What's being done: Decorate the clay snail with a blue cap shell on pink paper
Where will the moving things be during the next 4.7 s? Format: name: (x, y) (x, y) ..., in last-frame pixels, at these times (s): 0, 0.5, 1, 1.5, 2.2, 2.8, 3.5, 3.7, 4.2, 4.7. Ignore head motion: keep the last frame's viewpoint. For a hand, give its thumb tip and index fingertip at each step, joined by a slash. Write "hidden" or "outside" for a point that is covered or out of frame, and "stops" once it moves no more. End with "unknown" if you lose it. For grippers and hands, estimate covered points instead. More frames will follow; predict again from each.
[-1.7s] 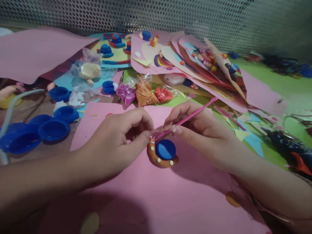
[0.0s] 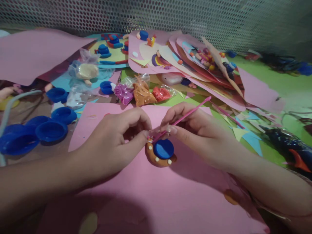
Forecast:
pink plastic sculpting tool: (181, 120) (182, 119) (181, 119) (183, 117) (183, 118) (187, 123) (191, 128) (192, 128) (191, 130) (197, 135)
left hand: (148, 131)/(148, 138) (144, 132)/(147, 138) (144, 131)/(147, 138) (144, 131)/(147, 136) (145, 131)/(147, 137) (144, 133)/(148, 137) (143, 134)/(149, 138) (143, 133)/(149, 137) (142, 133)/(150, 137) (140, 134)/(149, 137)
right hand: (164, 126)/(167, 123) (168, 125)/(169, 126) (167, 126)/(168, 127) (170, 123)/(171, 125) (168, 124)/(170, 125) (165, 131)/(160, 135) (168, 133)/(161, 140) (167, 134)/(161, 141) (167, 137)/(163, 145) (171, 138)/(162, 149)

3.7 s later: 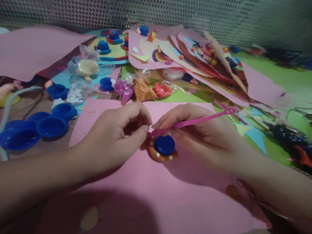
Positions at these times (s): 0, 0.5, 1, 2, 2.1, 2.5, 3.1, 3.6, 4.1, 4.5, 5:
pink plastic sculpting tool: (194, 122) (192, 124) (198, 129) (200, 124) (197, 124) (200, 137) (200, 132) (200, 136) (200, 130) stops
right hand: (168, 128)/(161, 135) (167, 131)/(163, 140) (171, 132)/(162, 143) (169, 130)/(166, 138) (168, 131)/(166, 138) (172, 138)/(163, 150) (174, 135)/(164, 145) (173, 138)/(164, 149) (174, 137)/(163, 144) (176, 137)/(166, 144) (173, 136)/(161, 144)

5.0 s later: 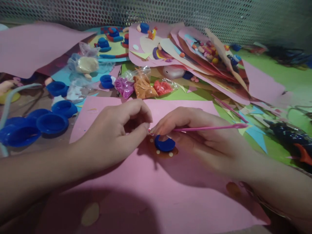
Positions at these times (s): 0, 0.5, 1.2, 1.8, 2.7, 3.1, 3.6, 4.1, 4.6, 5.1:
pink plastic sculpting tool: (199, 129) (207, 120) (210, 95) (203, 107) (202, 113) (199, 112) (203, 107) (204, 105) (175, 116) (164, 138)
left hand: (142, 126)/(150, 130) (142, 125)/(150, 130) (151, 116)/(148, 109) (154, 128)/(148, 124) (154, 124)/(150, 123) (153, 123)/(149, 123) (150, 117)/(143, 116) (151, 118)/(146, 118) (148, 108)/(140, 128) (163, 121)/(145, 144)
right hand: (173, 133)/(162, 141) (176, 125)/(169, 133) (185, 103)/(183, 100) (179, 113)/(181, 116) (172, 117)/(158, 124) (172, 117)/(162, 122) (178, 112)/(172, 116) (182, 107)/(176, 115) (166, 117)/(172, 130) (171, 132)/(169, 153)

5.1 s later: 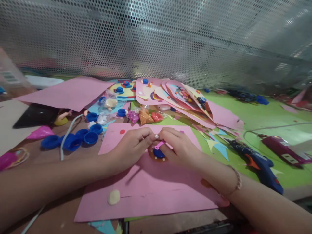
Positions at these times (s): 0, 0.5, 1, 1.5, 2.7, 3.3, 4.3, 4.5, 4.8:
pink plastic sculpting tool: (159, 144) (161, 141) (169, 125) (162, 131) (155, 141) (155, 143) (158, 140) stops
left hand: (158, 134)/(150, 147) (156, 135)/(150, 146) (145, 123)/(142, 136) (146, 122)/(142, 135) stops
right hand: (163, 140)/(162, 151) (161, 140)/(165, 148) (163, 132)/(163, 136) (160, 133)/(167, 141) (153, 143)/(147, 149) (153, 145)/(145, 148) (156, 141)/(151, 150) stops

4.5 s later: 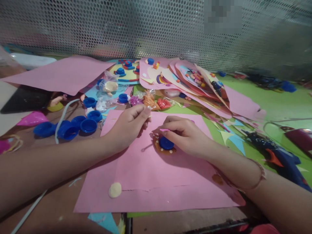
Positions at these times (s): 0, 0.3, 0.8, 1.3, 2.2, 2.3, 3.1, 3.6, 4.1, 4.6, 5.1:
pink plastic sculpting tool: (164, 130) (165, 129) (166, 132) (167, 130) (170, 134) (175, 133) (179, 129) (179, 124) (175, 121) (175, 123) (170, 134)
left hand: (149, 108)/(147, 122) (150, 107)/(147, 122) (150, 108)/(147, 123) (152, 109)/(148, 123) (160, 123)/(152, 134) (161, 122)/(153, 132) (157, 114)/(151, 125) (150, 106)/(146, 120) (153, 110)/(148, 121) (164, 120)/(154, 130) (169, 119)/(155, 132)
right hand: (161, 131)/(154, 141) (163, 130)/(156, 143) (166, 132)/(155, 141) (166, 129)/(157, 137) (168, 131)/(166, 140) (166, 130)/(165, 139) (170, 126)/(175, 137) (165, 128)/(164, 134) (167, 124)/(175, 133) (162, 124)/(169, 136) (164, 129)/(170, 140)

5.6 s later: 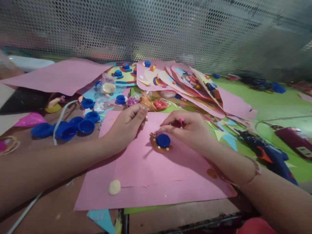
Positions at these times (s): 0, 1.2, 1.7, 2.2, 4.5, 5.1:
pink plastic sculpting tool: (180, 121) (167, 127) (167, 128) (174, 126) (179, 128) (200, 131)
clear bag of cream clay: (108, 88) (108, 88) (108, 88) (108, 88) hidden (162, 108)
right hand: (160, 125)/(166, 131) (155, 132)/(158, 138) (155, 132)/(160, 140) (163, 127)/(170, 140) (165, 123)/(163, 128) (174, 120)/(175, 124)

